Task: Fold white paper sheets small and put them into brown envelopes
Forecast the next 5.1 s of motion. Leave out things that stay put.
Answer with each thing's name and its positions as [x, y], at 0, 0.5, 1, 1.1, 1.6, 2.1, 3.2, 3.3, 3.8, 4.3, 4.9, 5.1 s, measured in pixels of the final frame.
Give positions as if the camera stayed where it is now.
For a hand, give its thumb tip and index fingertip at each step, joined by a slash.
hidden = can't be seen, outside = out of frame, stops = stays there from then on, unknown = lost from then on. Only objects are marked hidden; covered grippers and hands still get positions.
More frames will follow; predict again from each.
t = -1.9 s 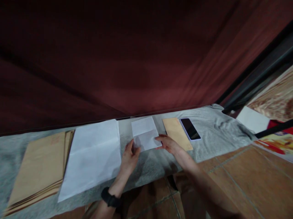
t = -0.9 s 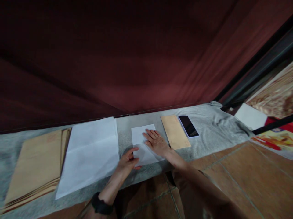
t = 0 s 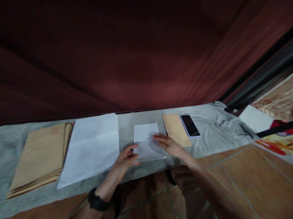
folded white paper sheet: [148, 142] [148, 144] [148, 144] [149, 144] [148, 144] [148, 145] [146, 141] [146, 141] [146, 139] [146, 137] stops
left hand: [141, 155]/[139, 147] [148, 145]/[147, 136] [146, 141]/[140, 131] [144, 142]/[138, 132] [142, 153]/[139, 143] [138, 155]/[139, 143] [135, 156]/[139, 156] [137, 156]/[140, 156] [137, 151]/[136, 154] [135, 141]/[135, 145] [136, 141]/[134, 146] [135, 139]/[133, 144]
right hand: [159, 144]/[152, 139] [150, 150]/[147, 140] [152, 150]/[150, 139] [153, 151]/[152, 138] [154, 151]/[152, 140] [158, 149]/[152, 141] [157, 156]/[153, 153] [157, 156]/[154, 154] [158, 145]/[160, 150] [157, 137]/[157, 141] [156, 135]/[157, 137] [155, 133]/[157, 135]

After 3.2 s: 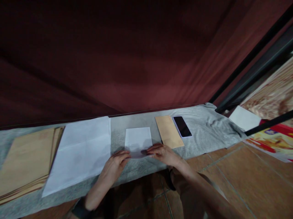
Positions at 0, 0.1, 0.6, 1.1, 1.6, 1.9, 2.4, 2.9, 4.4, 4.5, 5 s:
folded white paper sheet: [139, 144] [139, 144] [139, 142] [139, 140] [138, 138] stops
left hand: [127, 159]/[131, 159] [129, 159]/[132, 160] [128, 154]/[128, 157] [127, 144]/[127, 148] [128, 144]/[126, 149] [127, 142]/[125, 147] [127, 141]/[126, 145] [127, 140]/[127, 143] stops
right hand: [149, 158]/[145, 155] [149, 158]/[146, 156] [151, 147]/[153, 152] [149, 140]/[151, 143] [149, 137]/[150, 139] [148, 135]/[151, 137] [148, 133]/[151, 135] [148, 133]/[151, 133] [134, 141]/[135, 134] stops

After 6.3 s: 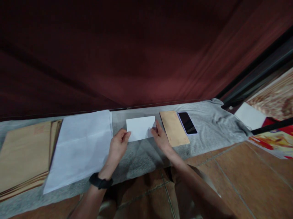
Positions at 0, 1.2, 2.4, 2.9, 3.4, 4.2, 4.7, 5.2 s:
folded white paper sheet: [141, 128] [142, 139] [144, 137] [144, 137] [144, 138] [144, 138] [145, 136] [142, 137]
left hand: [130, 133]/[128, 138] [131, 133]/[130, 132] [146, 138]/[144, 129] [147, 147]/[141, 134] [142, 148]/[136, 136] [140, 149]/[136, 137] [148, 140]/[147, 129] [142, 133]/[141, 124]
right hand: [152, 130]/[154, 121] [147, 133]/[148, 124] [146, 140]/[147, 130] [149, 139]/[150, 129] [151, 140]/[153, 129] [147, 143]/[150, 131] [149, 141]/[151, 131] [144, 135]/[145, 127]

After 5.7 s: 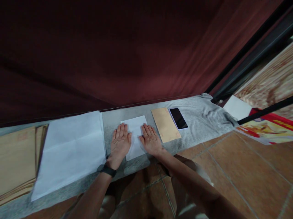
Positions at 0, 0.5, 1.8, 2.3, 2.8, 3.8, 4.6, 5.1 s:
folded white paper sheet: [136, 137] [136, 133] [136, 138] [132, 118] [134, 133] [132, 135] [132, 133] [132, 133]
left hand: [129, 134]/[126, 125] [138, 152]/[140, 140] unknown
right hand: [140, 137]/[142, 127] [136, 144]/[135, 134] [141, 134]/[143, 124] [144, 122]/[142, 116] [144, 144]/[139, 135] [145, 136]/[146, 140] [143, 129]/[146, 131] [143, 127]/[145, 125]

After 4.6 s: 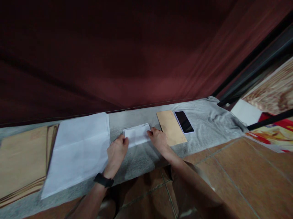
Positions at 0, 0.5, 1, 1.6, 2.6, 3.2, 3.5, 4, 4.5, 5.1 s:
left hand: [126, 139]/[125, 141] [126, 138]/[123, 138] [125, 137]/[124, 138] [132, 137]/[130, 133] [134, 140]/[127, 130] [131, 142]/[130, 131] [132, 140]/[128, 131] [130, 141]/[125, 132] [139, 147]/[138, 137] [134, 136]/[135, 132]
right hand: [148, 132]/[151, 133] [148, 130]/[150, 128] [137, 137]/[136, 129] [137, 139]/[137, 130] [148, 134]/[149, 125] [133, 142]/[133, 132] [140, 137]/[142, 127] [147, 136]/[150, 126] [151, 134]/[150, 130] [149, 123]/[143, 128]

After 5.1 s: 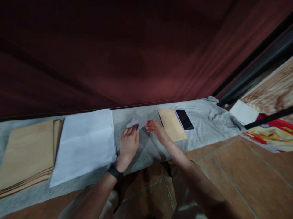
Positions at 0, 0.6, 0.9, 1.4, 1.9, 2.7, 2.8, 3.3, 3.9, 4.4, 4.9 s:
folded white paper sheet: [137, 126] [139, 126] [142, 133] [138, 137] stops
left hand: [137, 132]/[138, 128] [132, 130]/[129, 128] [134, 138]/[131, 137] [129, 142]/[131, 140] [137, 138]/[135, 131] [138, 140]/[132, 130] [137, 140]/[131, 130] [145, 142]/[144, 131] [142, 141]/[140, 130] [134, 141]/[130, 132] [149, 152]/[145, 138]
right hand: [151, 119]/[145, 124] [150, 127]/[151, 127] [152, 128]/[150, 126] [140, 135]/[138, 128] [137, 141]/[136, 131] [147, 135]/[149, 126] [148, 135]/[150, 126] [150, 135]/[151, 126] [147, 139]/[146, 130] [150, 138]/[149, 129] [150, 138]/[149, 129]

